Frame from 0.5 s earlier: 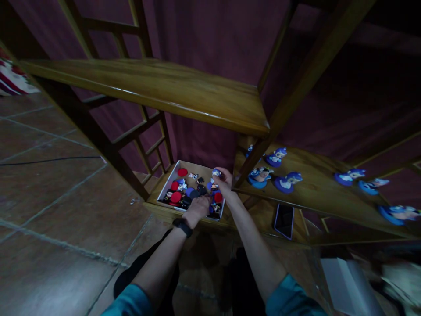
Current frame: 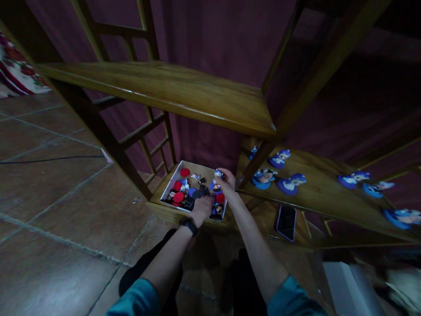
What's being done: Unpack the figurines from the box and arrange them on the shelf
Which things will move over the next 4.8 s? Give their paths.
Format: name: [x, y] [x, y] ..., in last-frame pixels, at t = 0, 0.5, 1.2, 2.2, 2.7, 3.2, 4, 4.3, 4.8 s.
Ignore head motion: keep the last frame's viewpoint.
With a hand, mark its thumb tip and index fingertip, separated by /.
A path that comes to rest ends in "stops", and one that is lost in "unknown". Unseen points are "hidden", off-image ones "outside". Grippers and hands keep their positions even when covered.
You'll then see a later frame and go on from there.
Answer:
white and purple duck figurine: hidden [218, 173] [213, 176] stops
left hand: [210, 207]/[213, 204] [207, 187]/[208, 185] [206, 183]/[205, 180] stops

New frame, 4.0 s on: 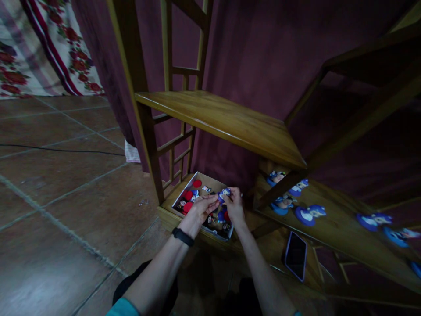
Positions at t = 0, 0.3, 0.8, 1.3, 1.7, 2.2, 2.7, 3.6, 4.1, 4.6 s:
white and purple duck figurine: [225, 192] [225, 192] [225, 192] [224, 192] [225, 193] [218, 196] [214, 206] [212, 245] [207, 254] [205, 253]
round purple figurine base: [222, 198] [221, 198] [222, 198] [221, 198] [221, 196] [214, 198] [211, 211] [209, 253] [205, 264] [205, 264]
left hand: [218, 197]/[217, 196] [217, 197]/[216, 196] [219, 198]/[218, 196] [218, 197]/[217, 196] [221, 200]/[217, 197] [218, 205]/[218, 195] [216, 221]/[214, 209] [211, 260]/[208, 246] [205, 263]/[202, 255] [205, 262]/[200, 254]
right hand: [224, 196]/[227, 190] [224, 196]/[227, 190] [225, 195]/[228, 190] [224, 196]/[227, 190] [224, 197]/[225, 189] [219, 201]/[219, 193] [213, 211]/[212, 200] [211, 255]/[210, 250] [207, 266]/[205, 256] [210, 268]/[210, 255]

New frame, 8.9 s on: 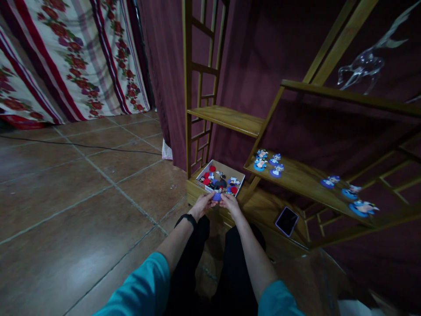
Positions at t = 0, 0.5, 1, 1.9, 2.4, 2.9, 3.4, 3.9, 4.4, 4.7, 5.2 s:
white and purple duck figurine: [217, 192] [217, 192] [218, 193] [218, 195] [221, 193] stops
left hand: [215, 193]/[217, 196] [215, 192]/[216, 196] [218, 198]/[216, 194] [217, 197]/[216, 195] [220, 201]/[219, 196] [220, 204]/[220, 195] [219, 205]/[223, 195] [217, 203]/[224, 192] [217, 203]/[224, 193] [218, 203]/[224, 194] [221, 204]/[224, 199]

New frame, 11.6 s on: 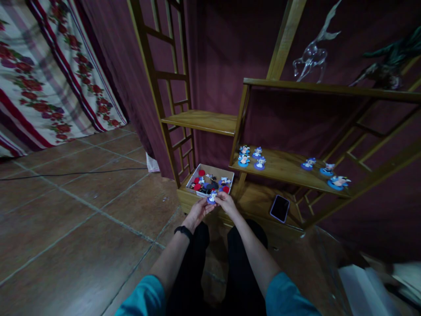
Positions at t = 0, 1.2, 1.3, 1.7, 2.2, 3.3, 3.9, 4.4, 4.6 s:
left hand: [208, 198]/[211, 199] [211, 201]/[211, 197] [210, 201]/[210, 197] [211, 201]/[210, 198] [213, 203]/[211, 198] stops

